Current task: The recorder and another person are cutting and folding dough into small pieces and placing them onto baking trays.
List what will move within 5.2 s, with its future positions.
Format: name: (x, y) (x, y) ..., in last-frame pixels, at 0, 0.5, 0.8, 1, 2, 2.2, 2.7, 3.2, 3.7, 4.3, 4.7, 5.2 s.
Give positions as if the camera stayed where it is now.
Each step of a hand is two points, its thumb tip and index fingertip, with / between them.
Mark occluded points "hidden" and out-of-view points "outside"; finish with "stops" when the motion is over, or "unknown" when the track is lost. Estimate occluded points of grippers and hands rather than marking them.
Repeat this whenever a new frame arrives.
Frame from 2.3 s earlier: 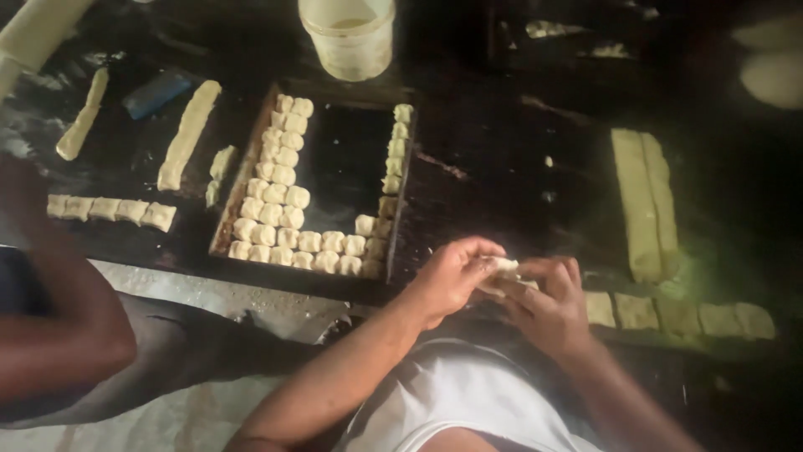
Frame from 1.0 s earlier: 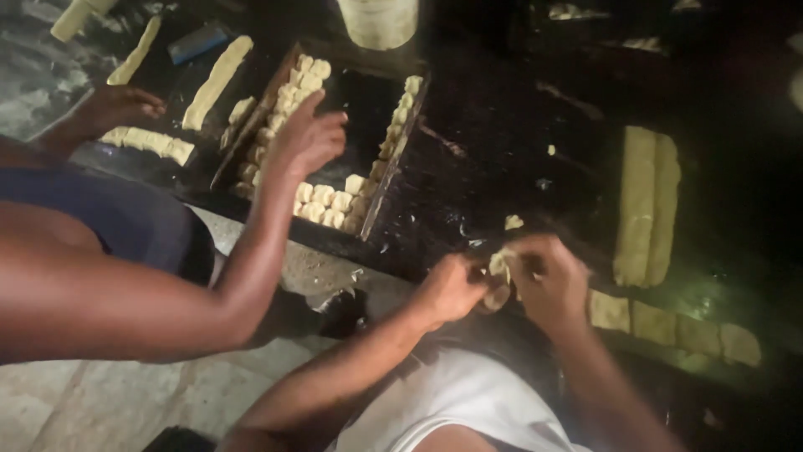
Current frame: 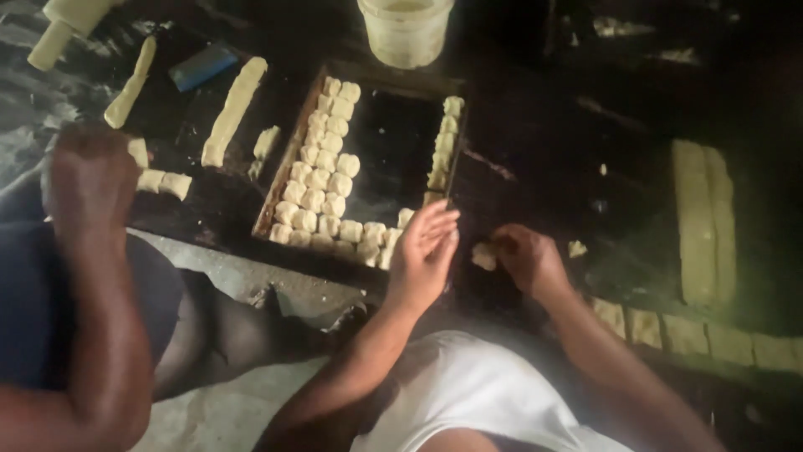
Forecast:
folded dough piece: (484, 256) (491, 253) (407, 212) (383, 203) stops
dough square: hidden hidden hidden hidden (545, 305) (550, 303) (502, 264) (519, 263) (672, 254) (733, 270) (683, 274) (607, 244)
small dough scrap: (577, 249) (577, 249) (577, 249) (577, 249) (577, 249) (577, 249) (638, 254) (721, 277) hidden hidden hidden hidden
long narrow dough strip: (721, 226) (721, 226) (721, 226) (721, 226) (721, 226) (721, 226) (721, 226) (721, 226) (723, 223) (728, 208) stops
left hand: (453, 234)/(444, 204) (363, 257)/(363, 240) (362, 262)/(357, 249) (356, 247)/(352, 232) (403, 196)/(394, 185) (514, 276)/(520, 245) (510, 268)/(511, 259) (524, 270)/(520, 259) (673, 265)/(669, 239) (732, 264)/(735, 256) (687, 287)/(683, 280) (608, 240)/(611, 229)
right hand: (498, 254)/(493, 242) (492, 245)/(493, 242) (408, 208)/(415, 203) (391, 204)/(395, 201) (593, 290)/(598, 280) (561, 319)/(557, 302) (631, 259)/(624, 250) (729, 285)/(730, 274) (723, 301)/(720, 293) outside (694, 266)/(692, 264) (606, 269)/(612, 267)

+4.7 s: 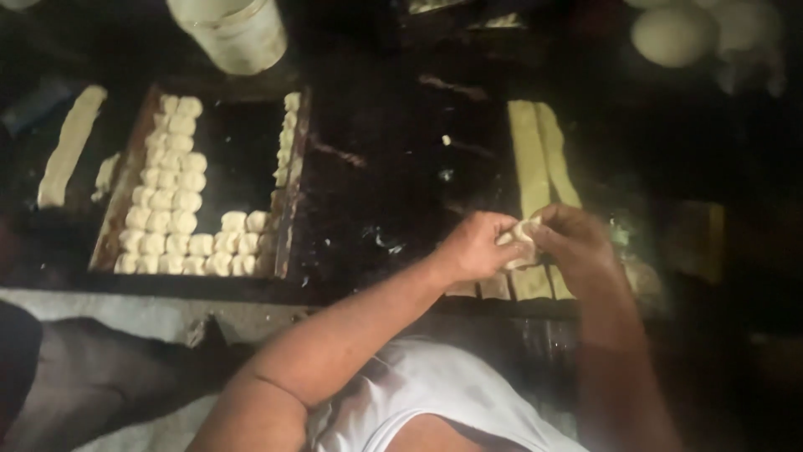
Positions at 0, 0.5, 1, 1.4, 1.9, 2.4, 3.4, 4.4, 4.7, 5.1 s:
dough square: (521, 241) (445, 229) (451, 244) (419, 240) (410, 255) (405, 259) hidden (208, 239) stops
dough square: (462, 288) (462, 288) (462, 288) (462, 288) (462, 288) (462, 288) hidden (458, 288) (445, 255) (464, 251)
left hand: (527, 252)/(526, 245) (440, 226)/(443, 214) (444, 264)/(437, 217) (428, 249)/(434, 238) (388, 250)/(361, 207) (240, 297)/(236, 277) (229, 261)/(211, 244) (441, 285)/(435, 250) (446, 263)/(447, 248) (464, 260)/(466, 245)
right hand: (531, 230)/(531, 229) (458, 252)/(459, 249) (461, 230)/(462, 221) (428, 266)/(433, 260) (416, 251)/(419, 241) (400, 251)/(416, 238) (319, 206)/(313, 193) (470, 291)/(476, 286) (556, 257)/(555, 245) (551, 251)/(552, 245)

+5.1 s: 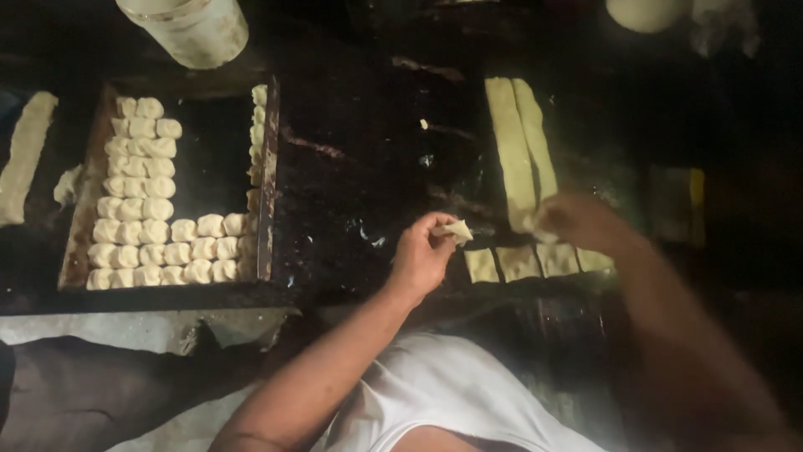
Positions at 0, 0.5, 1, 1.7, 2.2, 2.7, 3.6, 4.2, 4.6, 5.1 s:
dough square: (457, 231) (454, 249) (405, 252) (390, 247) (386, 261) (392, 261) (263, 215) (231, 204) stops
dough square: (481, 265) (481, 265) (481, 265) (481, 265) (481, 265) (481, 265) (481, 265) (481, 265) (440, 254) (427, 247)
left hand: (457, 241)/(459, 225) (463, 266)/(462, 259) (398, 245)/(398, 236) (396, 256)/(410, 240) (389, 260)/(376, 222) (235, 263)/(226, 240) (270, 220)/(269, 217) (264, 208)/(255, 179) (435, 270)/(441, 257) (431, 265)/(430, 255)
right hand: (547, 227)/(547, 220) (459, 246)/(453, 238) (443, 263)/(440, 256) (407, 290)/(404, 255) (404, 263)/(391, 244) (398, 260)/(399, 231) (354, 240)/(347, 225) (530, 274)/(533, 258) (469, 269)/(461, 260) (538, 201)/(535, 194)

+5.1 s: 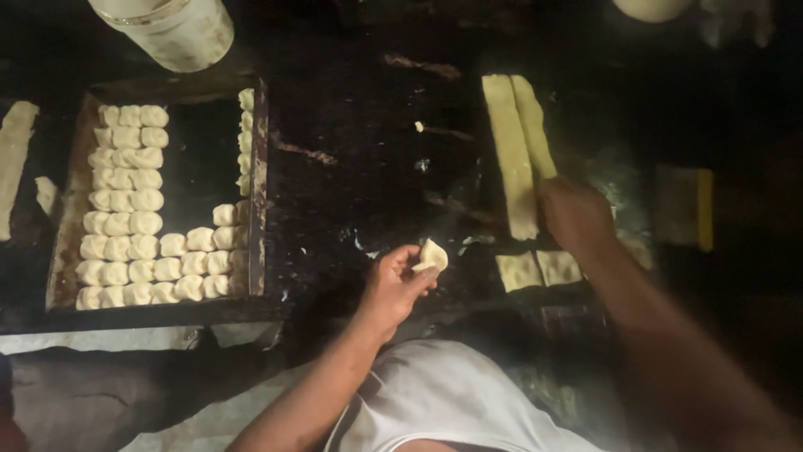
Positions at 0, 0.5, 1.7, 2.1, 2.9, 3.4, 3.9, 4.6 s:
dough square: (432, 256) (426, 246) (404, 245) (375, 238) (382, 256) (227, 219) (177, 235) (177, 235)
long narrow dough strip: (534, 128) (516, 149) stops
left hand: (438, 271)/(436, 260) (419, 258)/(425, 243) (389, 267)/(375, 241) (381, 247)/(387, 227) (221, 267)/(209, 242) (175, 286)/(159, 271) (236, 264)/(233, 253) (235, 205)/(230, 185)
right hand: (548, 199)/(544, 192) (468, 257)/(463, 242) (419, 240)/(418, 226) (405, 257)/(404, 251) (398, 247)/(410, 229) (273, 198)/(280, 190) (293, 200)/(287, 191) (613, 252)/(615, 241)

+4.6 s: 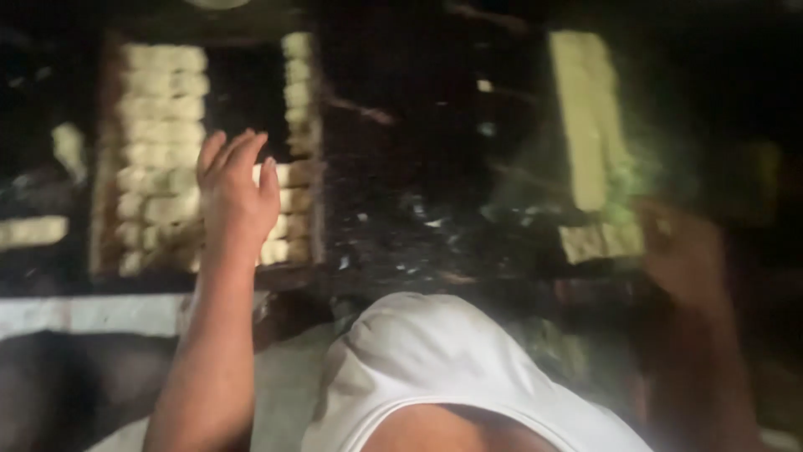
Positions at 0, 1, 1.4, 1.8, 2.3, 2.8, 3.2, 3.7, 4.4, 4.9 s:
dough square: (581, 242) (475, 220) (480, 220) (469, 219) (451, 220) (444, 223) (341, 195) (260, 174) stops
dough square: (621, 239) (621, 239) (621, 239) (621, 239) (621, 239) hidden hidden hidden (614, 233) (529, 242)
left hand: (268, 161)/(264, 139) (473, 223)/(486, 228) (470, 221)/(475, 221) (473, 233)/(475, 216) (450, 224)/(450, 217) (317, 228)/(302, 188) (263, 242)/(253, 220) (299, 186)/(297, 173) (413, 219)/(415, 191) (524, 243)/(535, 244)
right hand: (649, 216)/(650, 206) (501, 222)/(492, 211) (488, 204)/(479, 185) (481, 213)/(485, 200) (455, 208)/(437, 182) (461, 210)/(460, 185) (368, 186)/(360, 168) (364, 146)/(351, 123) (635, 230)/(633, 213) (536, 240)/(543, 224)

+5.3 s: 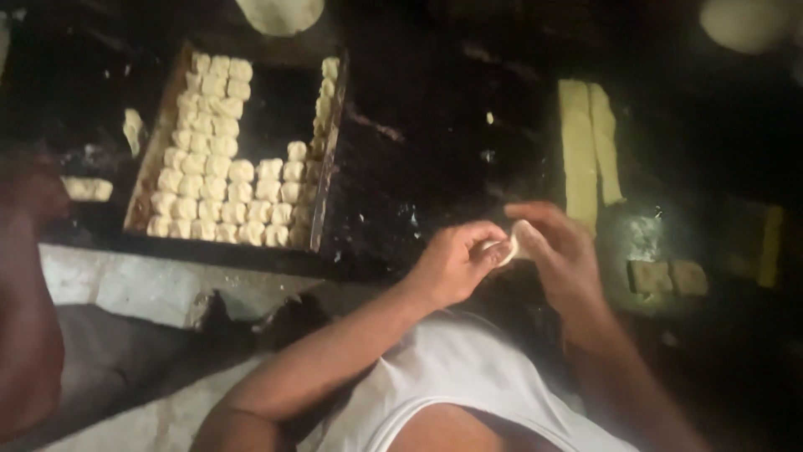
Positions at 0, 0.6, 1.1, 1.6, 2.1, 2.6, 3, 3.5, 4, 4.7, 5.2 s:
dough square: (504, 250) (471, 229) (421, 207) (412, 206) (444, 207) (422, 214) (318, 138) (313, 131) stops
dough square: (650, 276) (650, 276) (650, 276) (650, 276) (650, 276) hidden hidden hidden (679, 271) (545, 258) (559, 258)
left hand: (504, 248)/(503, 245) (468, 238)/(481, 220) (420, 201)/(425, 183) (416, 207)/(421, 194) (405, 201)/(397, 163) (287, 246)/(285, 227) (326, 267)/(321, 243) (330, 258)/(330, 239) (415, 255)/(423, 238) (548, 251)/(557, 252) (560, 267)/(548, 263)
right hand: (524, 232)/(519, 215) (476, 275)/(481, 252) (465, 301)/(455, 283) (440, 239)/(423, 232) (471, 211)/(460, 192) (429, 214)/(434, 198) (354, 140)/(331, 114) (332, 135)/(322, 119) (693, 266)/(689, 246) (554, 278)/(566, 253) (574, 260)/(570, 246)

